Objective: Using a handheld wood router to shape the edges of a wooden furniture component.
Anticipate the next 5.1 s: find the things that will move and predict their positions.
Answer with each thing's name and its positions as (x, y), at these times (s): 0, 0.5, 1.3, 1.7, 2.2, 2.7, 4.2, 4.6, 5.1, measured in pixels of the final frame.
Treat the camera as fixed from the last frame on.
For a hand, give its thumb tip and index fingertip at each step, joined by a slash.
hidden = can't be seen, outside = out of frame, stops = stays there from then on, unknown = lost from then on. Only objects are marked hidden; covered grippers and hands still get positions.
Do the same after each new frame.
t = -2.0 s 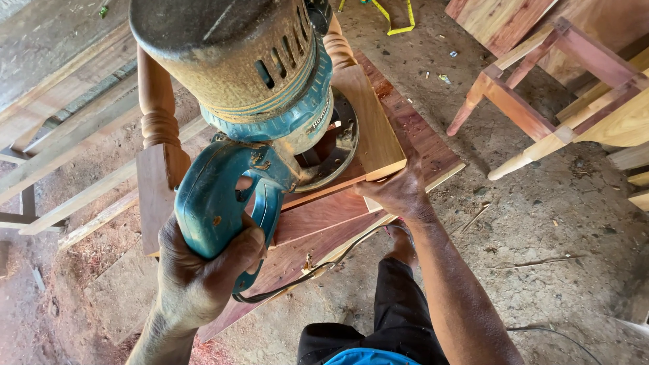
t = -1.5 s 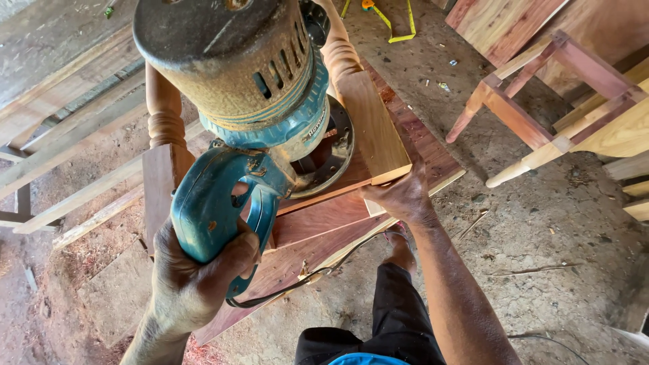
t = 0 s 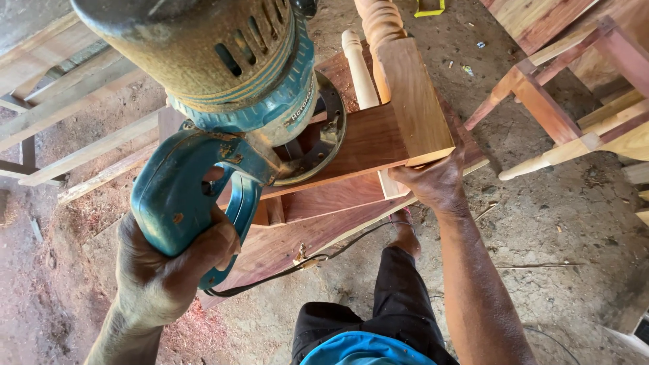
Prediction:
teal handheld wood router: (238, 112) (235, 117) (213, 121) (221, 126) (218, 132) (210, 127) (194, 128) (192, 127) (182, 156)
wooden table frame with turned legs: (350, 147) (348, 148) (346, 145) (345, 155) (343, 159) (346, 149) (333, 147) (331, 147) (326, 146)
left hand: (225, 234)/(215, 173) (218, 236)/(209, 176) (199, 236)/(187, 179) (208, 250)/(200, 199) (203, 250)/(191, 200) (194, 249)/(178, 189) (185, 243)/(168, 184) (183, 245)/(166, 187) (162, 254)/(138, 188)
right hand: (388, 164)/(414, 123) (395, 158)/(420, 127) (409, 156)/(439, 121) (409, 166)/(497, 100) (407, 165)/(456, 135) (407, 166)/(422, 93) (409, 159)/(390, 102) (403, 166)/(393, 101) (419, 141)/(403, 103)

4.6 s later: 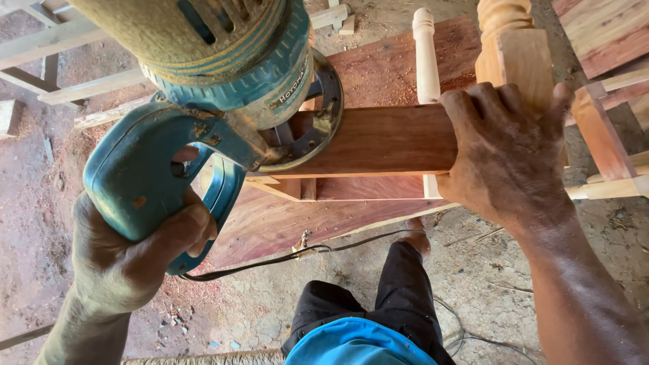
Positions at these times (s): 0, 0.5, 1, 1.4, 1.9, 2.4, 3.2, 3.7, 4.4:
teal handheld wood router: (225, 91) (209, 121) (189, 136) (194, 127) (209, 118) (212, 103) (240, 58) (239, 48) (247, 44)
wooden table frame with turned legs: (365, 140) (361, 138) (360, 139) (363, 135) (368, 142) (368, 145) (376, 159) (376, 164) (378, 167)
left hand: (194, 218)/(186, 153) (171, 224)/(156, 147) (161, 191)/(166, 192) (170, 183)/(169, 149) (181, 176)/(172, 124) (176, 175)/(167, 116) (204, 166)/(204, 106) (205, 171)/(205, 107) (214, 167)/(213, 106)
right hand: (439, 176)/(447, 102) (464, 153)/(459, 107) (441, 156)/(461, 110) (455, 159)/(458, 116) (428, 175)/(464, 125) (454, 160)/(473, 127) (454, 179)/(466, 123) (461, 188)/(470, 123) (458, 190)/(469, 127)

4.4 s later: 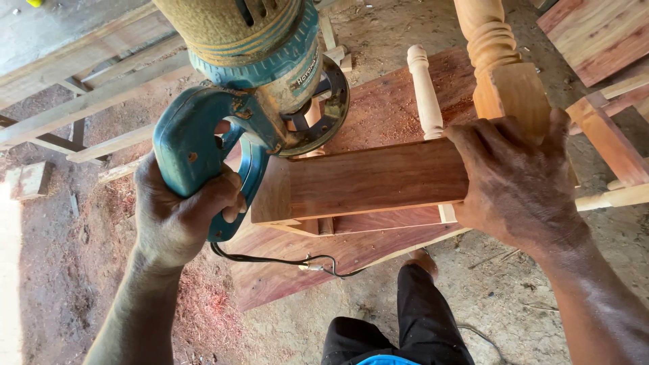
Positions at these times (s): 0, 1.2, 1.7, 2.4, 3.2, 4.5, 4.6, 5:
teal handheld wood router: (251, 79) (173, 110) (204, 108) (200, 125) (197, 118) (220, 82) stops
wooden table frame with turned legs: (377, 177) (390, 146) (387, 149) (381, 151) (385, 158) (400, 164) stops
left hand: (228, 184)/(226, 133) (198, 215)/(168, 163) (220, 217)/(196, 154) (205, 220)/(182, 153) (208, 184)/(189, 142) (236, 172)/(224, 142) stops
right hand: (455, 192)/(456, 133) (423, 187)/(424, 107) (423, 194)/(432, 109) (432, 184)/(437, 112) (454, 181)/(437, 120) (469, 186)/(449, 120) stops

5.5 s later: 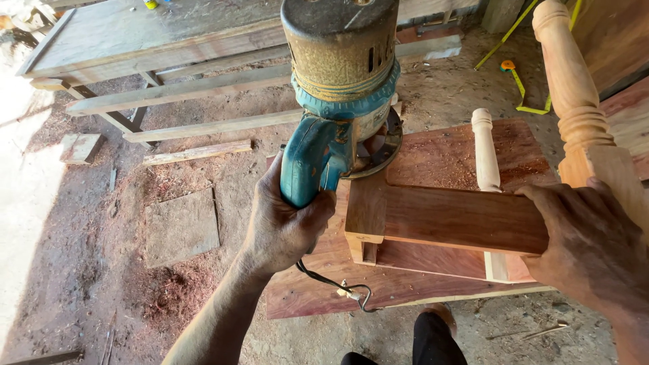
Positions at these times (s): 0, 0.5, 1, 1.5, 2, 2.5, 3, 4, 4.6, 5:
teal handheld wood router: (340, 107) (339, 106) (338, 107) (340, 112) (341, 115) (339, 121) (337, 129) (334, 137) (334, 143) (331, 148)
wooden table frame with turned legs: (461, 218) (460, 217) (459, 216) (457, 213) (456, 210) (453, 206) (454, 200) (454, 196) stops
left hand: (328, 196)/(324, 158) (328, 197)/(323, 157) (324, 198)/(324, 152) (324, 200)/(325, 156) (322, 204)/(324, 145) (320, 213)/(322, 161) (316, 222)/(319, 164) (315, 232)/(316, 185) (314, 241)/(316, 194) (312, 247)/(312, 202)
right hand: (531, 254)/(522, 188) (529, 257)/(523, 190) (524, 254)/(521, 190) (517, 245)/(522, 191) (516, 239)/(522, 190) (507, 232)/(522, 188) (512, 229)/(524, 186) (509, 220)/(522, 178) stops

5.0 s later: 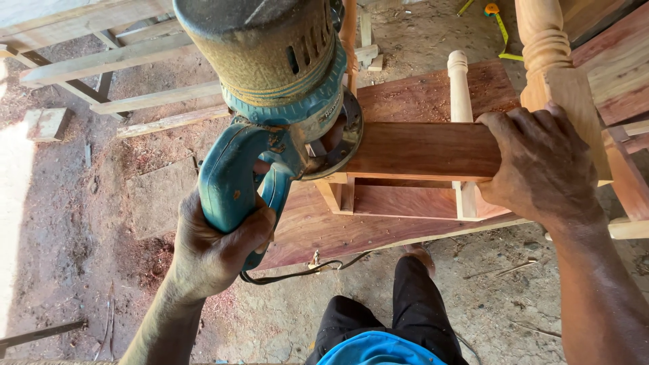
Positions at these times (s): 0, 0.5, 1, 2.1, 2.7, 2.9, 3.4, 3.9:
teal handheld wood router: (278, 109) (278, 119) (280, 128) (277, 146) (278, 149) (278, 151) (276, 156) (272, 159)
left hand: (267, 218)/(265, 171) (265, 231)/(263, 181) (264, 240)/(264, 189) (268, 266)/(263, 202) (266, 266)/(262, 211) (265, 267)/(263, 214) (268, 276)/(261, 223) (266, 276)/(259, 221)

